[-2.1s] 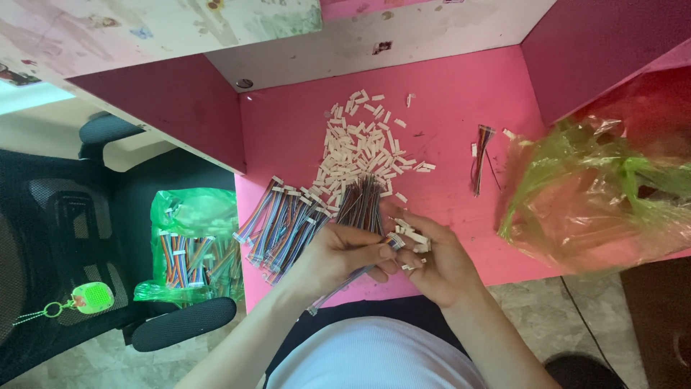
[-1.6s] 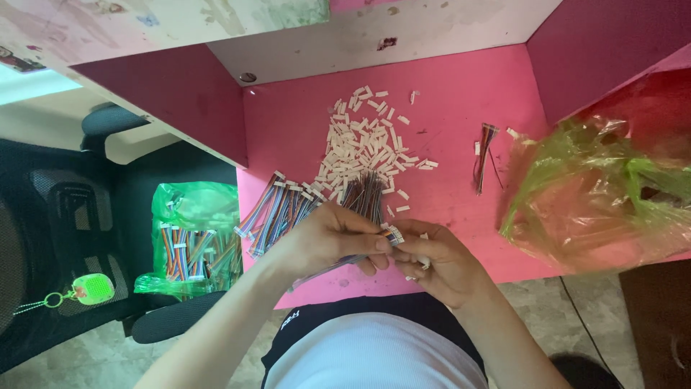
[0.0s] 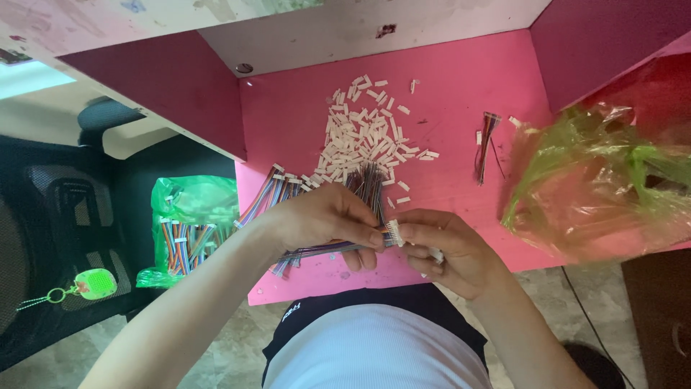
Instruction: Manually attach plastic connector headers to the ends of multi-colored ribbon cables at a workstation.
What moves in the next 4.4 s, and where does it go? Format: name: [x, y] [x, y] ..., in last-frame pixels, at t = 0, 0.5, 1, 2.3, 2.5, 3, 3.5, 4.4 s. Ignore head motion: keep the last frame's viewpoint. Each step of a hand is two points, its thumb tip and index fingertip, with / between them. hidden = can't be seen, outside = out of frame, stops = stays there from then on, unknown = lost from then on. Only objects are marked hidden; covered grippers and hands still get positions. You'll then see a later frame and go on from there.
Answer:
multi-colored ribbon cable: [333, 247] [334, 246] [332, 255] [343, 243] [344, 240] [342, 239] [284, 215] [284, 215]
handful of white plastic connectors: [435, 256] [430, 230] [423, 239] [414, 238] [412, 236] [409, 236] [426, 255] [401, 254]
white plastic connector header: [395, 232] [390, 227] [386, 235] [379, 231] [379, 227] [378, 229] hidden hidden
left hand: [379, 243]/[375, 251] [380, 241]/[374, 250] [375, 244]/[367, 260] [369, 245]/[359, 249] [370, 242]/[361, 246] [362, 245]/[352, 247] [348, 235]/[337, 234] [373, 223]/[355, 217]
right hand: [408, 227]/[396, 230] [395, 234]/[392, 230] [391, 242]/[389, 237] [386, 233]/[384, 232] [386, 233]/[383, 231] [383, 227]/[381, 229] [415, 224]/[405, 231] [387, 229]/[384, 234]

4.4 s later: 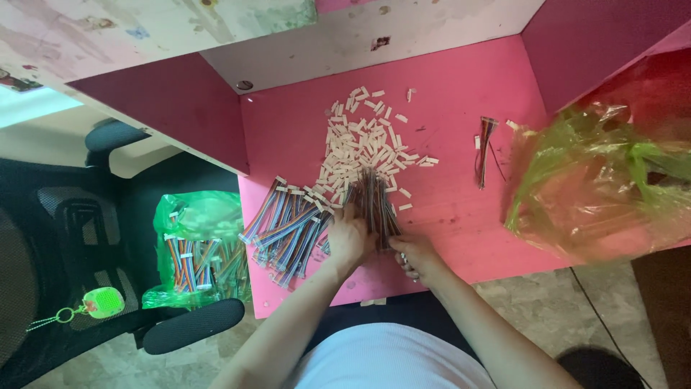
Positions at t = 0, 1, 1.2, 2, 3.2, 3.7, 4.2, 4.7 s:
multi-colored ribbon cable: [380, 214] [392, 204] [396, 199] [377, 268] [365, 281] [355, 288] [349, 295] [330, 279]
handful of white plastic connectors: [406, 264] [428, 269] [427, 281] [454, 276] [436, 263] [431, 256] [432, 268] [439, 275]
white plastic connector header: hidden hidden hidden hidden hidden [404, 227] [409, 264] [399, 254]
left hand: [377, 234]/[358, 228] [395, 241]/[395, 238] [405, 238]/[415, 239] [398, 224]/[405, 227] [394, 242]/[404, 252] [386, 254]/[396, 262] [389, 270]/[399, 282] [377, 265]/[378, 279]
right hand: [390, 239]/[388, 245] [411, 243]/[410, 253] [410, 256]/[403, 268] [421, 257]/[407, 260] [416, 216]/[398, 232] [422, 223]/[404, 213] [393, 239]/[376, 246] [411, 254]/[389, 252]

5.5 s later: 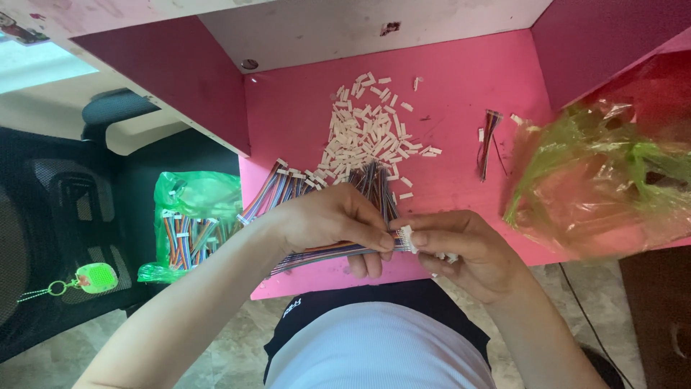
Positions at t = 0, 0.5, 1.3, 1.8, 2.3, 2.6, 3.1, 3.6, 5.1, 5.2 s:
multi-colored ribbon cable: [335, 252] [331, 253] [342, 241] [347, 245] [351, 249] [354, 231] [359, 233] [353, 235] [287, 201] [287, 201]
handful of white plastic connectors: [447, 257] [446, 255] [436, 234] [434, 233] [434, 242] [433, 237] [431, 236] [419, 235] [428, 255] [428, 261]
white plastic connector header: [408, 238] [404, 236] [401, 234] [400, 232] [398, 236] [400, 231] [399, 229] [387, 227] hidden hidden
left hand: [389, 244]/[385, 255] [390, 245]/[384, 255] [386, 237]/[384, 248] [383, 241]/[380, 255] [379, 232]/[380, 234] [384, 232]/[386, 231] [391, 242]/[379, 244] [377, 241]/[376, 235] [398, 188]/[409, 196] [384, 160]/[400, 168]
right hand: [422, 239]/[405, 228] [418, 235]/[401, 227] [404, 240]/[399, 231] [404, 237]/[397, 228] [401, 240]/[395, 230] [405, 238]/[400, 227] [403, 233]/[399, 226] [396, 228]/[390, 222] [402, 248]/[402, 254] [399, 254]/[399, 260]

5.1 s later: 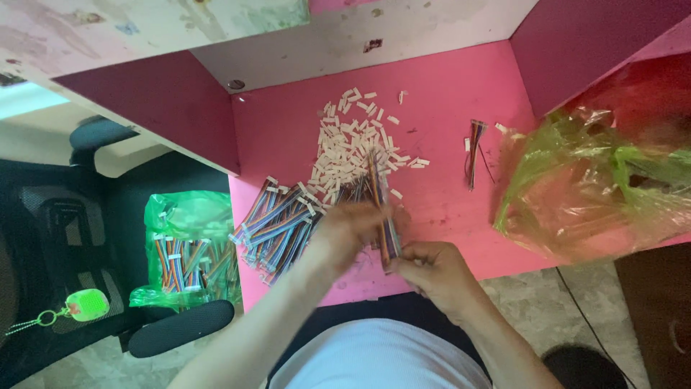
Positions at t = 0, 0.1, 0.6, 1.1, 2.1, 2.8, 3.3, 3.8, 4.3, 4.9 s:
multi-colored ribbon cable: [383, 214] [378, 221] [373, 269] [370, 276] [362, 274] [351, 278] [335, 274] [329, 270] [327, 266] [328, 274]
handful of white plastic connectors: [421, 272] [422, 278] [441, 249] [444, 247] [433, 253] [422, 279] [448, 279] [450, 278] [449, 277] [440, 249]
white plastic connector header: hidden hidden hidden hidden hidden [399, 241] [402, 252] [400, 252] [398, 255] [397, 249]
left hand: [387, 208]/[399, 215] [371, 182]/[388, 188] [404, 241]/[409, 245] [402, 244]/[406, 249] [398, 233]/[407, 243] [386, 248]/[399, 251] [386, 259]/[387, 269] [386, 261]/[383, 270] [384, 258]/[381, 267] [380, 257]/[380, 270]
right hand: [395, 266]/[396, 272] [393, 272]/[393, 278] [422, 202]/[424, 237] [419, 206]/[429, 240] [420, 209]/[398, 226] [414, 240]/[401, 234] [416, 247]/[403, 254] [417, 249]/[408, 253] [415, 254]/[403, 245] [404, 253]/[399, 244]

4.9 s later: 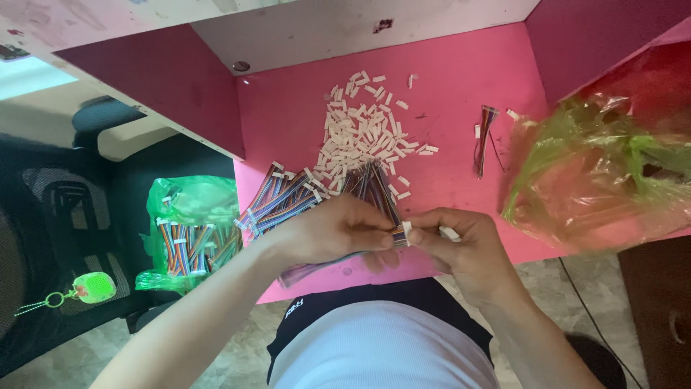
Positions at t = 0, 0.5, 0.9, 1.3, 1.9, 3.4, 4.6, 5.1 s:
multi-colored ribbon cable: [337, 257] [339, 261] [346, 244] [350, 237] [355, 233] [260, 171] stops
multi-colored ribbon cable: hidden hidden hidden hidden hidden [403, 189] [371, 202] [372, 258]
handful of white plastic connectors: [448, 233] [444, 237] [438, 234] [437, 231] [428, 232] [432, 259] [428, 258] [438, 235]
white plastic connector header: [407, 232] [405, 237] [400, 232] [399, 228] [394, 222] [286, 147] stops
left hand: [388, 241]/[387, 254] [387, 236]/[388, 249] [387, 237]/[385, 250] [391, 235]/[381, 249] [382, 237]/[376, 242] [400, 228]/[402, 239] [356, 165]/[374, 168] [403, 230]/[407, 235]
right hand: [412, 237]/[407, 229] [414, 237]/[407, 228] [406, 238]/[400, 231] [411, 231]/[405, 224] [404, 225]/[401, 220] [414, 221]/[409, 226] [400, 255]/[404, 266] [422, 197]/[428, 229]

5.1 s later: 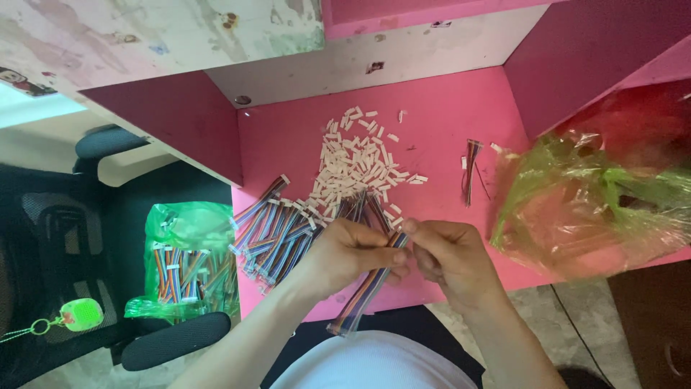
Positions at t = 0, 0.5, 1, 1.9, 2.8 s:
multi-colored ribbon cable: [369, 282] [364, 281] [363, 289] [356, 278] [347, 296]
handful of white plastic connectors: [432, 260] [431, 256] [429, 255] [431, 256] [419, 293]
left hand: [399, 255]/[403, 260] [394, 252]/[400, 253] [393, 250]/[398, 259] [390, 240]/[398, 250] [384, 273]/[393, 279]
right hand: [416, 224]/[422, 255] [409, 221]/[410, 244] [410, 215]/[396, 237] [432, 208]/[401, 211] [402, 262]/[390, 260]

